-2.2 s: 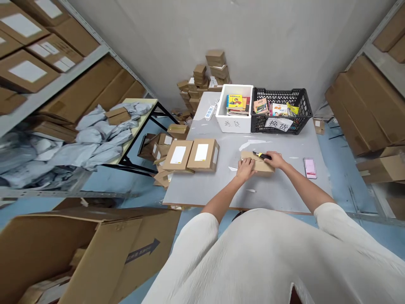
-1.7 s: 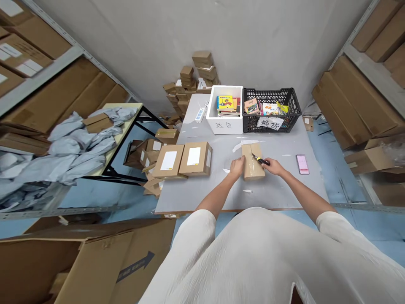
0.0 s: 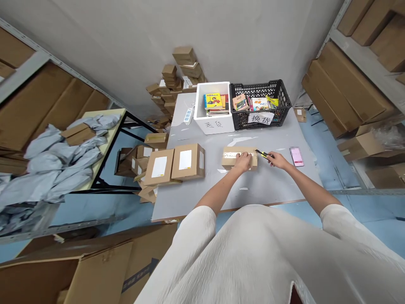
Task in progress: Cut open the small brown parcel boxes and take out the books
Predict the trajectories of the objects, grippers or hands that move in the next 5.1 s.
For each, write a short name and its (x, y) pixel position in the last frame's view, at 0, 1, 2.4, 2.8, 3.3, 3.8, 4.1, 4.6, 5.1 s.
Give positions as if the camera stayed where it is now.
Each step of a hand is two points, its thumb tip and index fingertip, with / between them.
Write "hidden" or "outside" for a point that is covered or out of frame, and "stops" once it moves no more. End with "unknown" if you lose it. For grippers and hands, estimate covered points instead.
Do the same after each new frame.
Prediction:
black and yellow utility knife: (265, 155) (265, 157) (267, 159) (266, 157) (269, 155) (270, 155) (271, 160) (271, 167) (273, 175)
left hand: (251, 166)/(252, 159) (251, 167)/(252, 158) (249, 155)/(250, 150) (248, 155)/(250, 149) (248, 156)/(249, 150) (245, 158)/(245, 151) (234, 162)/(234, 156) (231, 166)/(231, 160) (232, 166)/(231, 158)
right hand: (267, 157)/(267, 158) (266, 158)/(266, 161) (267, 162)/(263, 157) (268, 161)/(265, 156) (270, 159)/(267, 154) (271, 159)/(270, 155) (271, 163)/(272, 161) (270, 172)/(273, 170) (261, 158)/(262, 153)

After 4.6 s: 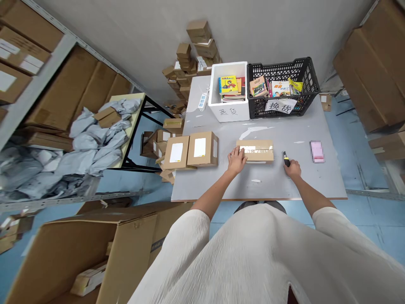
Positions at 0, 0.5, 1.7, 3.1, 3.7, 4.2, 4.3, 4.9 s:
black and yellow utility knife: (287, 160) (285, 170) stops
left hand: (245, 157)/(245, 150) (245, 156)/(245, 148) (247, 156)/(243, 147) (244, 163)/(239, 144) (244, 164)/(244, 139) stops
right hand: (285, 165)/(288, 163) (277, 150)/(278, 145) (268, 142)/(266, 137) (261, 150)/(264, 137) (271, 146)/(271, 133) (276, 148)/(273, 142) (276, 145)/(273, 140) (249, 156)/(247, 154)

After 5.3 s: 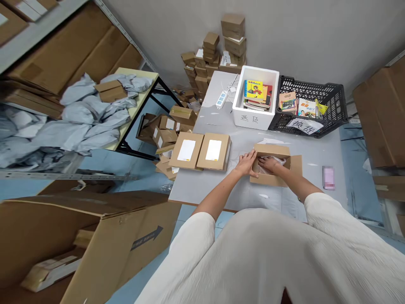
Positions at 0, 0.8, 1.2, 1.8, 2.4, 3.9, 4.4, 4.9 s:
small brown cardboard box: (271, 165) (271, 165) (271, 165) (270, 164) (259, 156) (259, 153) (258, 146) (258, 139)
translucent white wrapping bag: (275, 162) (275, 163) (271, 165) (279, 159) (302, 156) (281, 188) stops
small pink book: hidden hidden hidden (277, 158) (302, 156) (277, 185) stops
left hand: (259, 178)/(258, 151) (259, 178)/(258, 150) (257, 177)/(258, 150) (259, 176)/(253, 166) (250, 169)/(243, 159) (250, 167)/(249, 162) (246, 158)/(248, 154) (246, 152)/(249, 147)
right hand: (268, 171)/(259, 165) (270, 171)/(262, 163) (267, 166)/(266, 165) (284, 155)/(280, 151) (308, 151)/(307, 145) (276, 168)/(274, 154) (276, 160)/(271, 157) (276, 154)/(272, 150)

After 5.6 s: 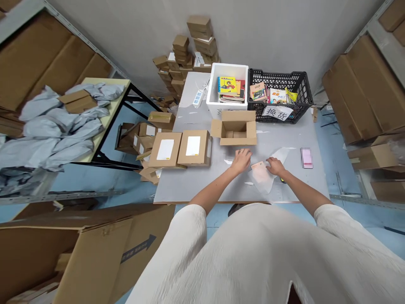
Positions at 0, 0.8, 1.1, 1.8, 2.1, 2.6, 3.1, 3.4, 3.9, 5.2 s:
translucent white wrapping bag: (267, 172) (269, 169) (266, 166) (257, 162) (255, 162) (248, 146) (236, 124) (237, 121) (240, 123) (242, 118)
small pink book: (260, 171) (258, 168) (254, 164) stops
left hand: (247, 159)/(253, 154) (258, 184)/(259, 176) (254, 178)/(254, 168) (254, 162)/(255, 159) (251, 163)/(254, 160) (245, 149)/(248, 148) (235, 133)/(238, 131) (233, 137)/(236, 132) (239, 140)/(240, 133) (250, 173)/(251, 165)
right hand: (267, 166)/(265, 160) (263, 178)/(261, 168) (260, 171)/(258, 163) (257, 162)/(256, 158) (256, 163)/(255, 160) (254, 149)/(251, 146) (245, 133)/(241, 130) (246, 137)/(242, 132) (251, 140)/(246, 136) (260, 168)/(258, 164)

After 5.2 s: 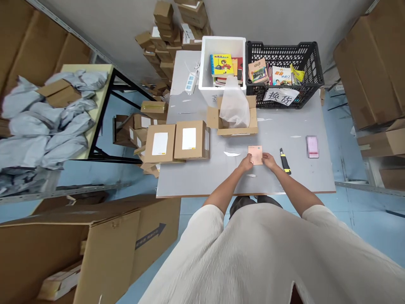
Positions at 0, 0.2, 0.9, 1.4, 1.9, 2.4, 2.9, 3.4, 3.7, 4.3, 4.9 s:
small pink book: (255, 155) (255, 156) (262, 158) (261, 158) (259, 157) (264, 148) (260, 147) (266, 144) (261, 142) (257, 144) (266, 127)
left hand: (252, 165)/(252, 156) (253, 165)/(252, 155) (247, 157)/(250, 155) (259, 164)/(256, 159) (257, 159)/(251, 154) (259, 151)/(260, 148) (258, 142)/(259, 143) (258, 146)/(254, 144) (263, 141)/(263, 146) (251, 139)/(252, 145) (258, 139)/(259, 137)
right hand: (262, 159)/(260, 155) (261, 158)/(260, 155) (268, 159)/(268, 151) (265, 160)/(267, 157) (261, 158)/(264, 155) (267, 149)/(269, 147) (267, 151)/(268, 144) (268, 148)/(268, 144) (259, 151)/(258, 146) (265, 154)/(264, 153) (270, 136)/(273, 138)

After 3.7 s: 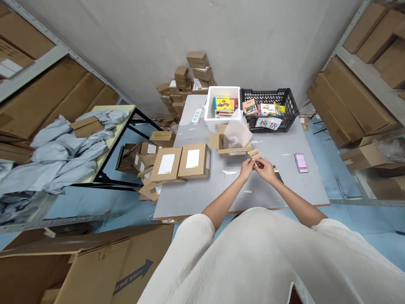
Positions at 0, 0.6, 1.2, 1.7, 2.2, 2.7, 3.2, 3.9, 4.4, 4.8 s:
small pink book: (255, 158) (252, 161) (259, 146) (265, 127) (269, 110) stops
left hand: (256, 157)/(257, 162) (246, 156)/(247, 161) (252, 155)/(253, 154) (260, 138)/(261, 134) (262, 132)/(261, 127) (249, 136)/(250, 131) (218, 147)/(208, 141) (227, 147)/(226, 142) (225, 150)/(225, 146) (231, 159)/(225, 152)
right hand: (254, 165)/(253, 161) (259, 168)/(259, 168) (261, 152)/(264, 154) (269, 130)/(271, 132) (270, 126)/(271, 125) (260, 136)/(261, 135) (245, 142)/(249, 132) (241, 141)/(241, 145) (249, 143)/(250, 142) (252, 144)/(250, 145)

